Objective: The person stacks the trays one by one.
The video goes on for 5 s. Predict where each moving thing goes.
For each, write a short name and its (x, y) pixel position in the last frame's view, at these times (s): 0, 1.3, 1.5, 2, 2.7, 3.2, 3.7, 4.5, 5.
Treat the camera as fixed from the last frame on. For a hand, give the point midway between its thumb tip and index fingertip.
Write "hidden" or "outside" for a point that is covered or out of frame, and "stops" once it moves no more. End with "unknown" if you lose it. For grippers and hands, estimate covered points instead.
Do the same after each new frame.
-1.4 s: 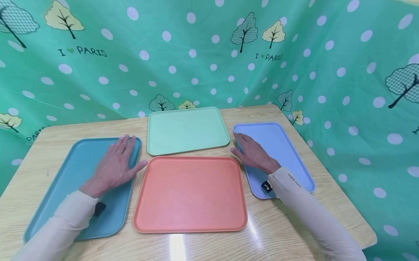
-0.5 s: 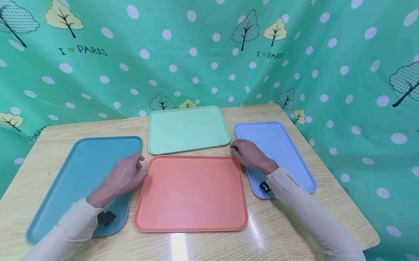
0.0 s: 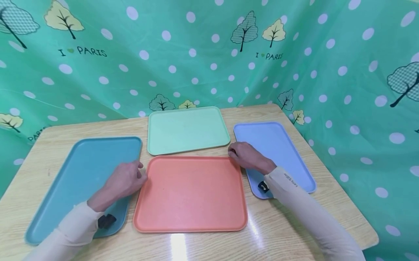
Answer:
left hand: (138, 173) (138, 194) (137, 194) (136, 196) (135, 203) (133, 207) (133, 206) (133, 191) (138, 179)
right hand: (227, 153) (225, 155) (225, 155) (224, 157) (224, 158) (224, 158) (225, 159) (237, 167) (245, 181)

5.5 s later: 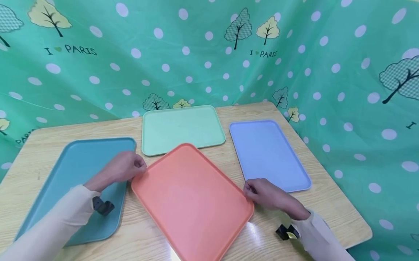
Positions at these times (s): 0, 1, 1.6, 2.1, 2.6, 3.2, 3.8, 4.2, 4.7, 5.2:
left hand: (139, 172) (151, 164) (154, 161) (156, 156) (156, 155) (156, 155) (154, 152) (149, 140) (141, 134) (139, 133)
right hand: (243, 195) (241, 223) (238, 227) (238, 228) (237, 229) (236, 229) (238, 206) (236, 172) (227, 150) (220, 145)

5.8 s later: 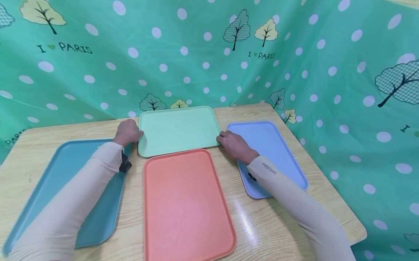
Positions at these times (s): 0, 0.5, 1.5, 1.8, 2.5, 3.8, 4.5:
mint-green tray: (179, 130) (179, 131) (180, 131) (180, 132) (178, 144) (179, 168) (179, 181)
left hand: (132, 134) (132, 134) (131, 133) (134, 131) (130, 135) (136, 146) (142, 150)
right hand: (217, 145) (215, 143) (217, 147) (217, 154) (213, 177) (204, 219) (198, 245)

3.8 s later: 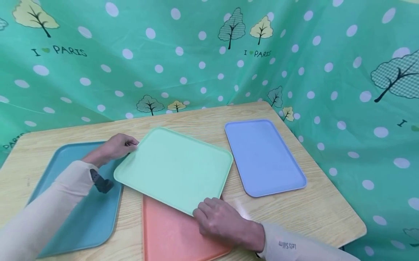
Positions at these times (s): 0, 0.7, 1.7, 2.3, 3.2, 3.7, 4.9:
mint-green tray: (175, 168) (176, 181) (177, 193) (177, 194) (177, 195) (178, 195) (180, 202)
left hand: (133, 147) (139, 151) (144, 155) (146, 154) (132, 162) (126, 169) (143, 157)
right hand: (200, 219) (193, 244) outside outside (215, 191) (228, 186) (230, 220)

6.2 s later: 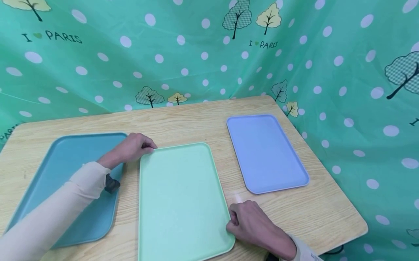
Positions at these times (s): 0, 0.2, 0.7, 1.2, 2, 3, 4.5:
lavender-blue tray: (266, 151) (266, 151) (266, 151) (266, 151) (266, 151) (266, 151) (257, 153)
left hand: (150, 150) (150, 150) (152, 149) (179, 137) (215, 137) (227, 147) (220, 149)
right hand: (235, 228) (235, 227) (236, 221) (262, 178) (297, 153) (296, 159) (290, 160)

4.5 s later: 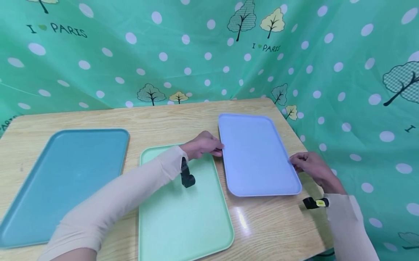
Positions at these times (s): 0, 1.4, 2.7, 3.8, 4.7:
lavender-blue tray: (257, 154) (210, 172) (178, 195) (185, 198) (185, 200)
left hand: (221, 149) (167, 170) (130, 196) (137, 196) (136, 199)
right hand: (289, 161) (248, 174) (218, 198) (224, 200) (225, 201)

